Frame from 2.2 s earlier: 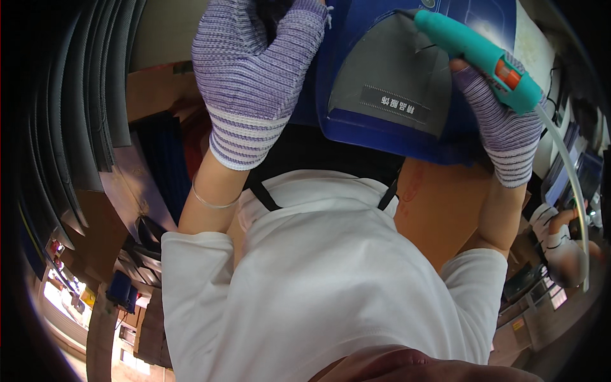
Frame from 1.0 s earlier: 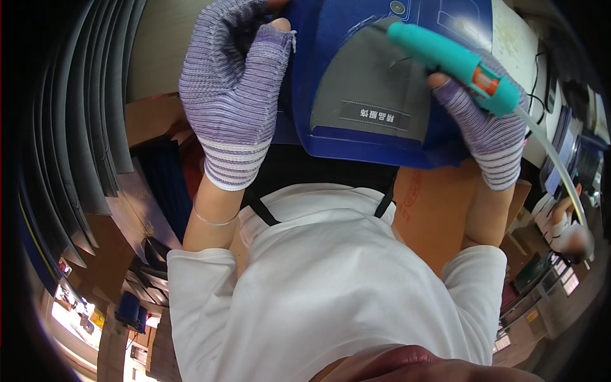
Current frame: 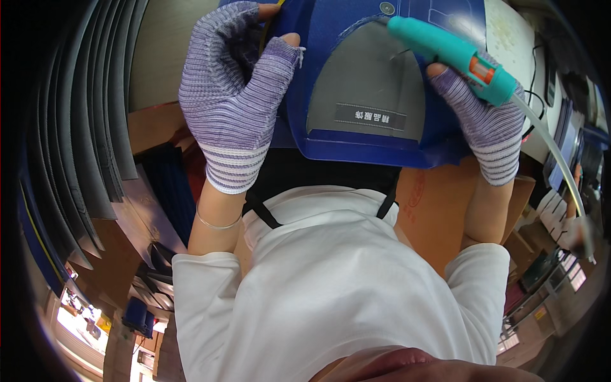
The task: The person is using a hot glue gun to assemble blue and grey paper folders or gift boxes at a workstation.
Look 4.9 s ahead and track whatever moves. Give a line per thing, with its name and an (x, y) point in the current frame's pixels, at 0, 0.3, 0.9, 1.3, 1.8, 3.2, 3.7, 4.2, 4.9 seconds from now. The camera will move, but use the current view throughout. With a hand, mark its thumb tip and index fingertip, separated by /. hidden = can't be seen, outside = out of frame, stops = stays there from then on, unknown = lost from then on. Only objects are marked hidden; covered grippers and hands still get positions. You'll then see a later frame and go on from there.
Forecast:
teal hot glue gun: (453, 53) (458, 53) (468, 43) (467, 52) (481, 68) (489, 95) (494, 129) (480, 138) (486, 47)
blue jacket-print paper sheet: (380, 69) (380, 71) (379, 68) (378, 72) (379, 75) (384, 88) (380, 95) (378, 96) (384, 78)
left hand: (278, 40)/(256, 11) (295, 46)/(274, 14) (329, 56)/(340, 31) (336, 59)/(343, 36) (338, 65)/(346, 41) (344, 59)/(349, 38) (341, 57)/(348, 38) (341, 55)/(345, 39) (328, 59)/(335, 36)
right hand: (424, 78)/(436, 55) (427, 70)/(442, 59) (454, 61)/(457, 47) (452, 72)/(460, 49) (465, 78)/(467, 64) (474, 109)/(480, 94) (475, 150)/(471, 125) (488, 144)/(485, 108) (470, 59)/(482, 51)

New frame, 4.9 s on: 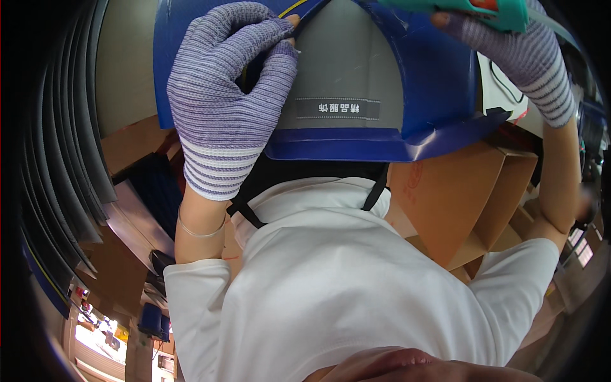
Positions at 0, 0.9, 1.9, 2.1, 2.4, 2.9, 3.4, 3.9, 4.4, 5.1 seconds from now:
teal hot glue gun: (463, 7) (522, 34) stops
blue jacket-print paper sheet: (344, 59) (344, 55) (336, 53) (338, 52) (343, 50) (342, 50) (342, 42) (348, 48) (355, 74) hidden
left hand: (277, 49)/(279, 23) (275, 34)/(273, 9) (289, 39)/(287, 16) (293, 38)/(293, 15) (294, 42)/(300, 20) (312, 24)/outside (320, 13)/outside (326, 14)/outside (311, 42)/(320, 17) (213, 45)/(157, 13)
right hand: (447, 25)/(462, 15) (456, 132)/(454, 104) (397, 55)/(393, 22) outside (384, 11)/(395, 8) (375, 18)/(379, 10) (370, 8)/outside (362, 8)/outside (398, 36)/(399, 17) (556, 88)/(564, 73)

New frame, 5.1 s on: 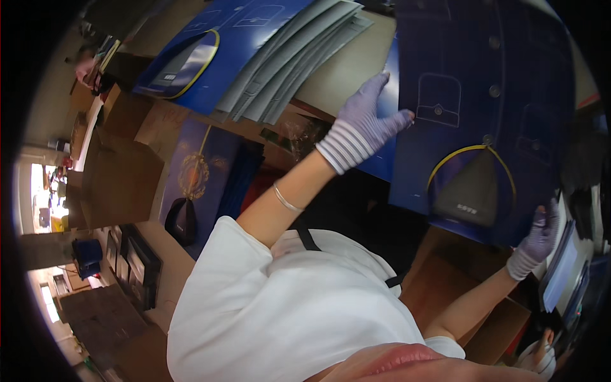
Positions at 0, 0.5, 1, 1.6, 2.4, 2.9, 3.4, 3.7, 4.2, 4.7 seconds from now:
teal hot glue gun: (527, 175) (527, 175) hidden hidden hidden hidden hidden (528, 173) (568, 220) (484, 178)
blue jacket-print paper sheet: (482, 105) (207, 33) (227, 35) stops
blue paper collar strip with yellow trim: hidden hidden hidden hidden hidden hidden (454, 136) (469, 138) (464, 142) (463, 142)
left hand: (407, 116)/(394, 85) (300, 22)/(347, 41) (309, 27)/(329, 24) (387, 59)/(387, 44) (386, 75)/(385, 58) (402, 84)/(404, 68) (387, 132)/(398, 112) (400, 134)/(411, 121) (411, 131)/(418, 126) (420, 138)/(426, 130)

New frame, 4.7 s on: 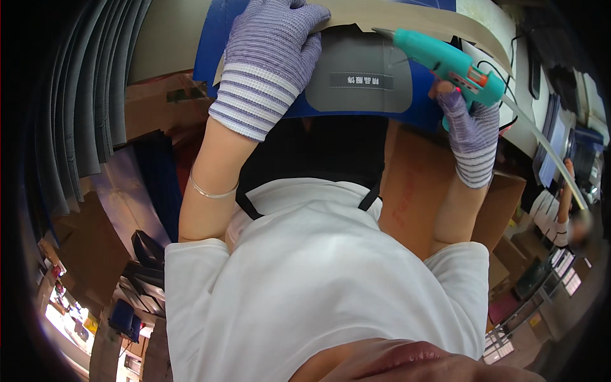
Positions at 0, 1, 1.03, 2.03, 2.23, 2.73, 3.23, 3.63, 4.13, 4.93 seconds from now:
teal hot glue gun: (447, 63) (473, 79) (467, 79) (491, 85) (490, 87) (524, 92) (514, 63) stops
blue paper collar strip with yellow trim: (396, 17) (390, 24) (392, 24) (393, 27) (395, 26) (400, 17) (371, 71) (359, 60) (404, 31) (342, 52)
left hand: (316, 33)/(322, 18) (307, 38)/(318, 14) (305, 38)/(317, 14) (306, 36)/(316, 14) (308, 35)/(317, 14) (305, 28)/(312, 10) (255, 63)/(274, 46) (299, 128)/(321, 95) (361, 136)/(380, 68) (260, 52)/(294, 38)
right hand: (434, 88)/(440, 67) (453, 95)/(467, 84) (448, 94)/(463, 80) (471, 96)/(482, 89) (466, 99)/(478, 88) (512, 99)/(517, 95) (504, 69)/(502, 71) (469, 116)/(484, 85) (416, 60)/(427, 33) (430, 81)/(423, 61)

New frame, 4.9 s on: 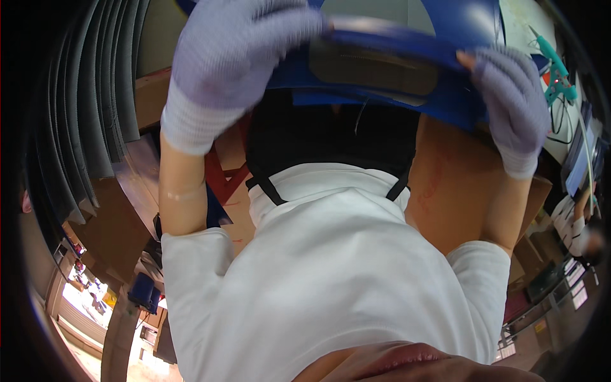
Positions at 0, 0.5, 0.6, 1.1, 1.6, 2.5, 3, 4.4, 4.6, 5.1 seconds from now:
blue jacket-print paper sheet: (372, 62) (373, 40) (373, 40) (370, 43) (369, 38) (367, 51) (379, 39) (376, 27) stops
blue paper collar strip with yellow trim: (382, 40) (373, 91) (371, 90) (367, 93) (343, 86) (361, 90) (375, 87) (364, 74) (374, 70) (375, 91)
left hand: (286, 37)/(326, 22) (277, 92)/(306, 76) (278, 92)/(310, 77) (274, 94)/(304, 77) (293, 101)/(319, 72) (292, 107)/(299, 75) (225, 64)/(257, 42) outside outside outside
right hand: (475, 80)/(470, 58) (455, 111)/(439, 91) (454, 112)/(438, 94) (448, 113)/(435, 90) (393, 105)/(371, 91) (442, 107)/(425, 97) (494, 98)/(475, 75) outside outside (445, 22)/(445, 8)

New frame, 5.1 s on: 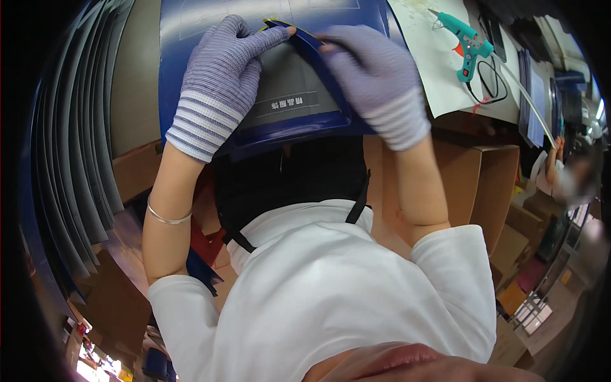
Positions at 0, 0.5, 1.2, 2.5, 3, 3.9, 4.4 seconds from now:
teal hot glue gun: (466, 38) (466, 25) (293, 91) (310, 87) (311, 80) (339, 25) (365, 14)
blue jacket-print paper sheet: (282, 67) (279, 66) (254, 76) (262, 67) (262, 63) (271, 67) (281, 63)
blue paper collar strip with yellow trim: (291, 132) (283, 130) (267, 136) (273, 127) (271, 127) (276, 125) (285, 125)
left hand: (251, 55)/(289, 32) (260, 39)/(270, 8) (187, 69)/(174, 51) (212, 58)/(199, 31) (217, 54)/(203, 28) stops
right hand: (329, 51)/(329, 37) (455, 37)/(461, 33) (288, 123)/(293, 92) (301, 113)/(305, 80) (306, 96)/(304, 73) (318, 49)/(331, 34) (345, 40)/(357, 25)

